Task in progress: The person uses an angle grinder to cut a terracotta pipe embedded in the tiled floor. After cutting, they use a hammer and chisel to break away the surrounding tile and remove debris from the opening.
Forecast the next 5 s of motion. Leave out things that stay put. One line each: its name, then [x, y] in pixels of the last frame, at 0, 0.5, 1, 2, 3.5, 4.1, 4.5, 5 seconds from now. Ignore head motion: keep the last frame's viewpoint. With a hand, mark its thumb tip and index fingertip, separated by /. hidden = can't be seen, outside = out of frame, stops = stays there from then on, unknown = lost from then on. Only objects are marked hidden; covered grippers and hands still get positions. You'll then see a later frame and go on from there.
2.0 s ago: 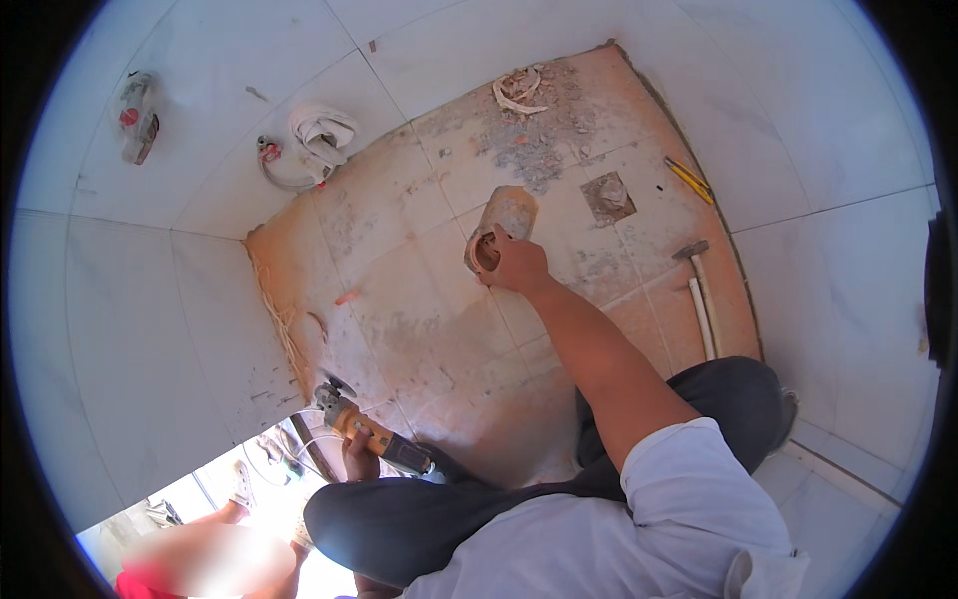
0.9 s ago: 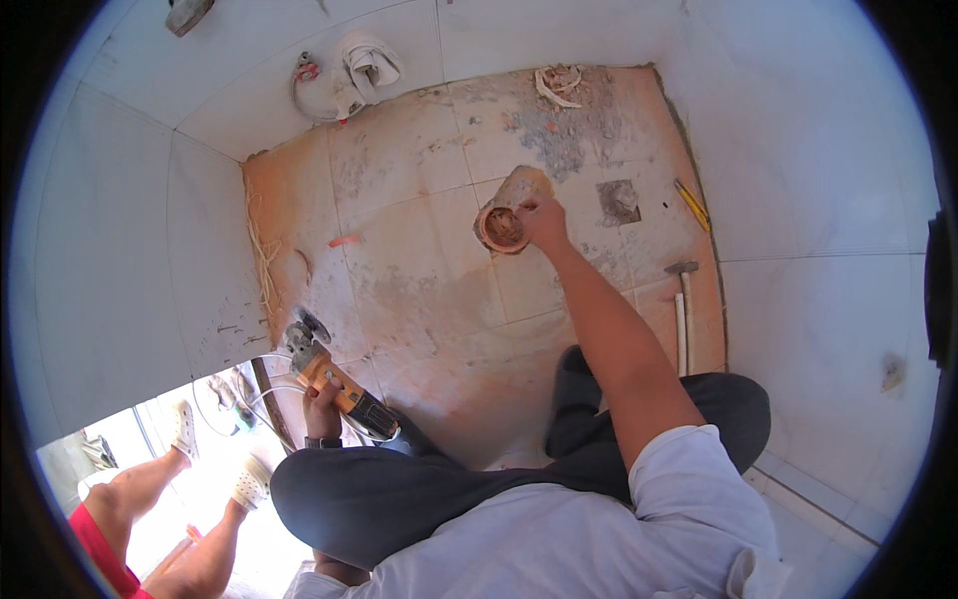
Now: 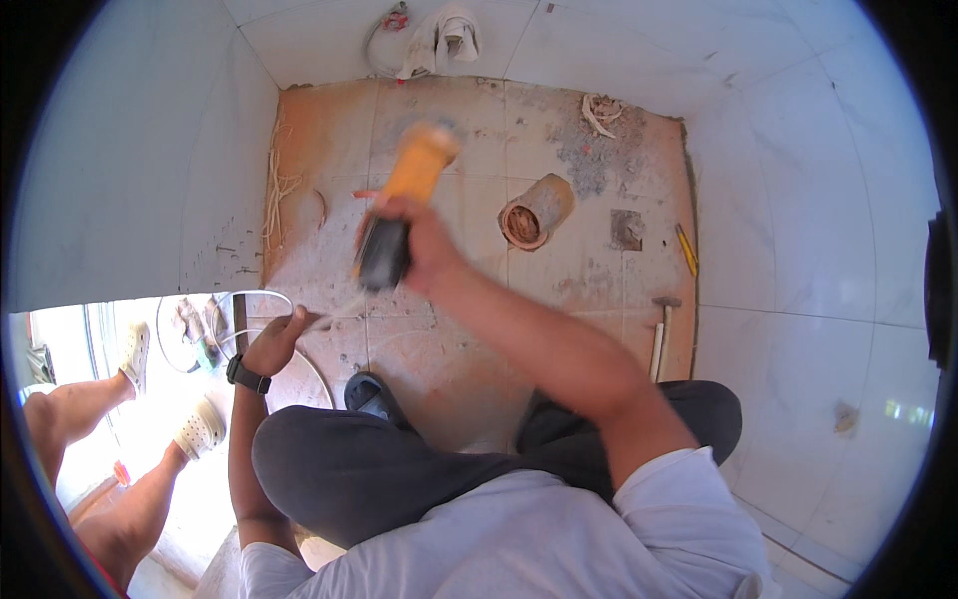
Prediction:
orange corded angle grinder: [409, 187] [614, 181] [576, 293] [528, 276] [509, 282] stops
left hand: [303, 305]/[325, 320] [431, 336]/[406, 311] [594, 291]/[587, 295] [542, 271]/[534, 271] [507, 270]/[497, 274] stops
right hand: [383, 206]/[368, 206] [608, 211]/[603, 198] [583, 342]/[597, 311] [540, 326]/[548, 303] [524, 326]/[535, 308] stops

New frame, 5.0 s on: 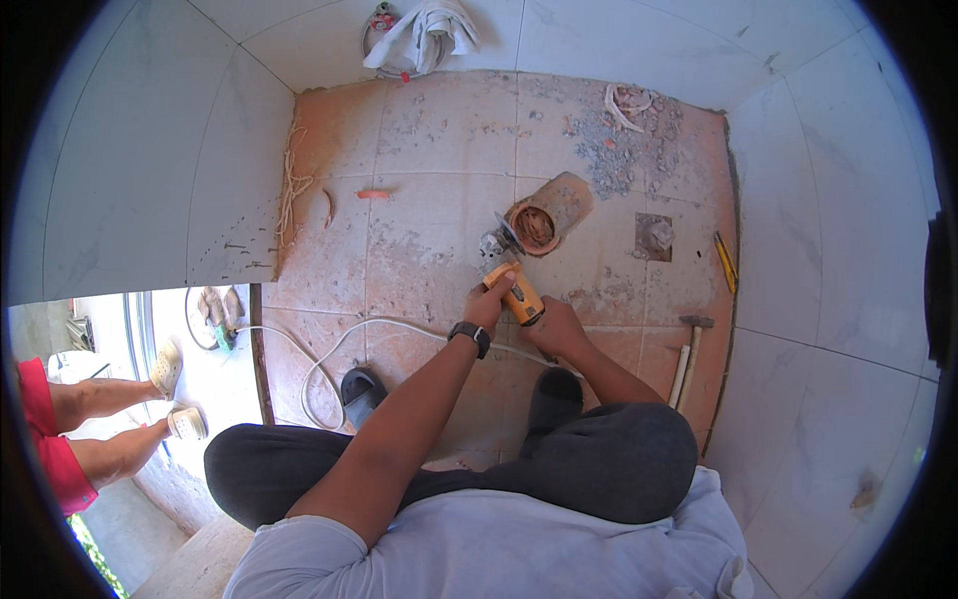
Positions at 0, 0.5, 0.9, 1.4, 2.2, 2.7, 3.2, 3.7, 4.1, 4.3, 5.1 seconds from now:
orange corded angle grinder: [513, 288] [512, 285] [514, 288] [515, 289] [523, 296] [526, 300] [529, 302] [529, 300] [531, 302] [531, 303] [521, 286]
left hand: [510, 273]/[507, 275] [506, 270]/[503, 269] [507, 273]/[504, 274] [510, 274]/[506, 277] [519, 280]/[512, 285] [521, 286]/[516, 288] [525, 289]/[518, 290] [525, 286]/[519, 287] [527, 290]/[520, 290] [528, 291]/[521, 290] [516, 273]/[511, 272]
right hand: [521, 334]/[538, 315] [519, 331]/[536, 313] [521, 334]/[538, 316] [525, 335]/[541, 316] [533, 342]/[548, 323] [537, 343]/[552, 327] [540, 346]/[554, 329] [541, 342]/[553, 326] [542, 346]/[556, 329] [544, 346]/[557, 330] [532, 332]/[546, 315]

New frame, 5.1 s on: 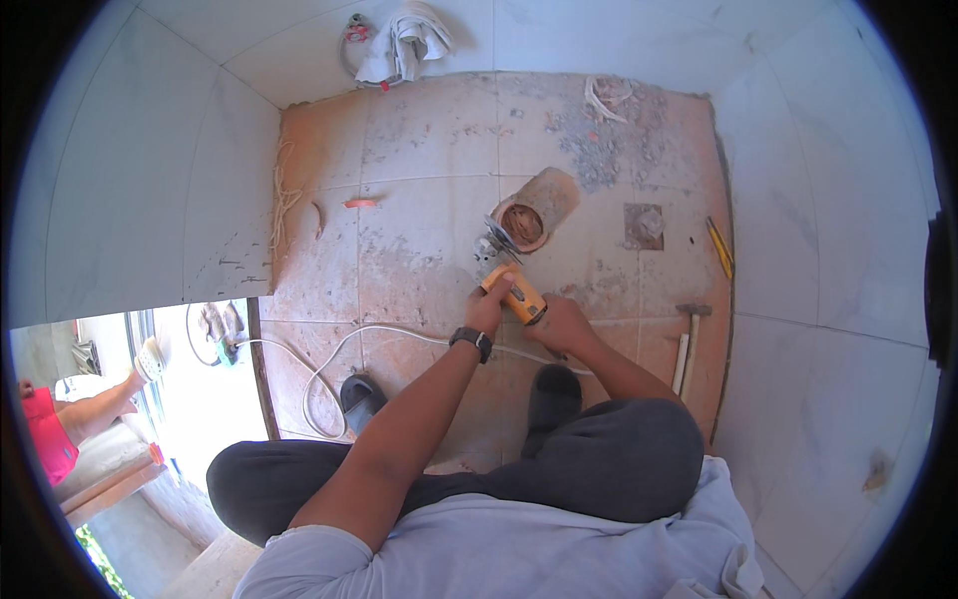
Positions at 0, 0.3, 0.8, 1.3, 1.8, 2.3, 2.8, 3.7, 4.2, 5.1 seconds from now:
orange corded angle grinder: [513, 288] [509, 286] [507, 284] [505, 282] [505, 282] [599, 188] [614, 173] [486, 248] [497, 243] [502, 246]
left hand: [508, 275]/[503, 275] [503, 273]/[501, 275] [500, 269]/[500, 274] [499, 267]/[499, 272] [497, 266]/[497, 270] [514, 254]/[498, 252] [490, 418]/[473, 408] [485, 227]/[491, 244] [498, 238]/[501, 246] [501, 242]/[502, 251]
right hand: [527, 334]/[541, 315] [522, 333]/[538, 314] [518, 331]/[536, 312] [515, 329]/[533, 311] [516, 329]/[534, 310] [587, 235]/[591, 234] [582, 196]/[589, 213] [441, 266]/[458, 281] [449, 262]/[467, 277] [452, 262]/[468, 281]

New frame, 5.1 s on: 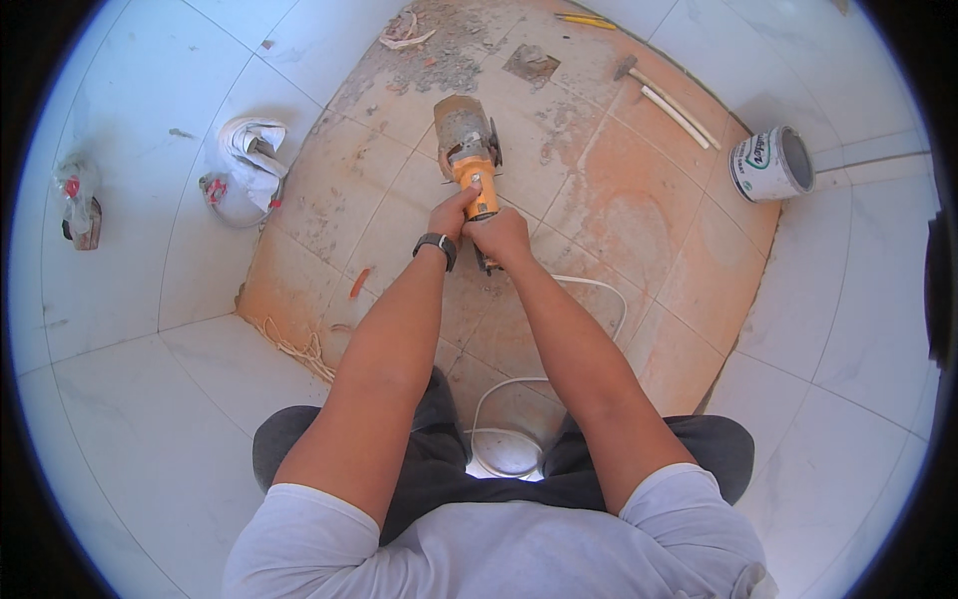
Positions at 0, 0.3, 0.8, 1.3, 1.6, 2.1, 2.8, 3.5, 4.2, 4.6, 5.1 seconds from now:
orange corded angle grinder: [477, 184] [476, 183] [477, 183] [477, 186] [478, 187] [480, 195] [479, 194] [479, 196] [480, 199] [479, 195] [421, 181]
left hand: [473, 183]/[481, 191] [472, 182]/[480, 190] [474, 183]/[481, 192] [473, 184]/[479, 193] [474, 186]/[479, 194] [477, 193]/[477, 201] [479, 193]/[477, 203] [478, 195]/[475, 203] [480, 198]/[475, 208] [478, 193]/[477, 201] [427, 180]/[422, 194]
right hand: [466, 231]/[490, 231] [466, 229]/[488, 229] [466, 229]/[489, 229] [466, 232]/[489, 230] [466, 233]/[491, 233] [468, 240]/[494, 238] [469, 242]/[494, 241] [468, 242]/[494, 241] [470, 248]/[495, 244] [469, 239]/[495, 237] [406, 235]/[434, 227]

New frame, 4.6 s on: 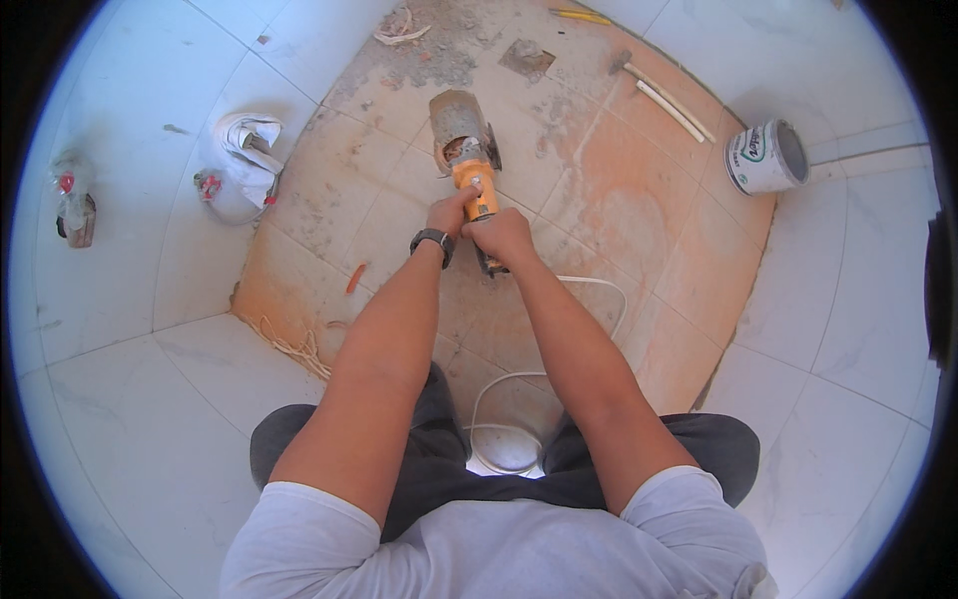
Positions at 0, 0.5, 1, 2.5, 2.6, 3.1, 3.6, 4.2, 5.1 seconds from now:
orange corded angle grinder: [476, 189] [418, 175] [418, 176] [416, 192] [415, 191] [416, 191] [418, 195] [419, 196] [419, 211]
left hand: [474, 187]/[474, 196] [424, 174]/[418, 189] [417, 171]/[424, 180] [417, 185]/[422, 194] [416, 185]/[422, 194] [417, 187]/[422, 198] [419, 190]/[425, 200] [419, 190]/[424, 201] [416, 198]/[425, 201]
right hand: [467, 233]/[492, 231] [403, 229]/[431, 221] [403, 223]/[431, 219] [401, 239]/[428, 236] [401, 238]/[428, 236] [400, 240]/[429, 238] [404, 243]/[433, 241] [403, 243]/[432, 242] [411, 254]/[439, 249]

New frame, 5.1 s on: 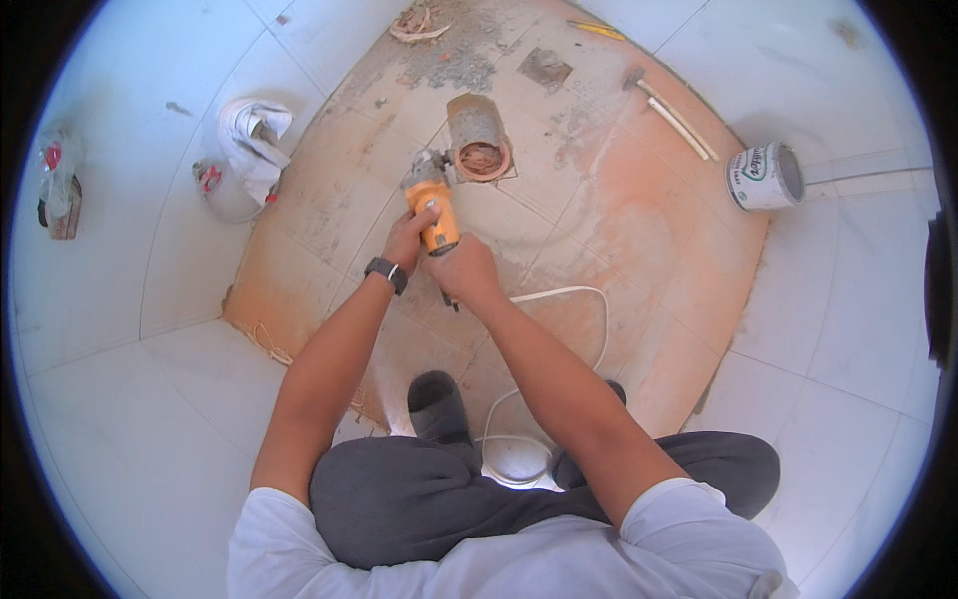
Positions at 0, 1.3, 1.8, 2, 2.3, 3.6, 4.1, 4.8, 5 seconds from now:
orange corded angle grinder: [434, 217] [394, 239] [378, 256] [378, 243] [363, 262] [436, 422] [504, 472] [455, 564] [455, 562]
left hand: [433, 203]/[437, 207] [397, 227]/[404, 233] [392, 249]/[403, 259] [398, 253]/[408, 263] [391, 269]/[399, 279] [447, 381]/[455, 383] [503, 438]/[512, 433] [447, 551]/[459, 546] [446, 548]/[456, 543]
right hand: [427, 262]/[454, 258] [417, 302]/[424, 291] [421, 298]/[435, 276] [419, 290]/[429, 270] [415, 300]/[424, 278] [507, 382]/[483, 371] [551, 430]/[525, 426] [550, 71]/[526, 48] [605, 78]/[592, 58]

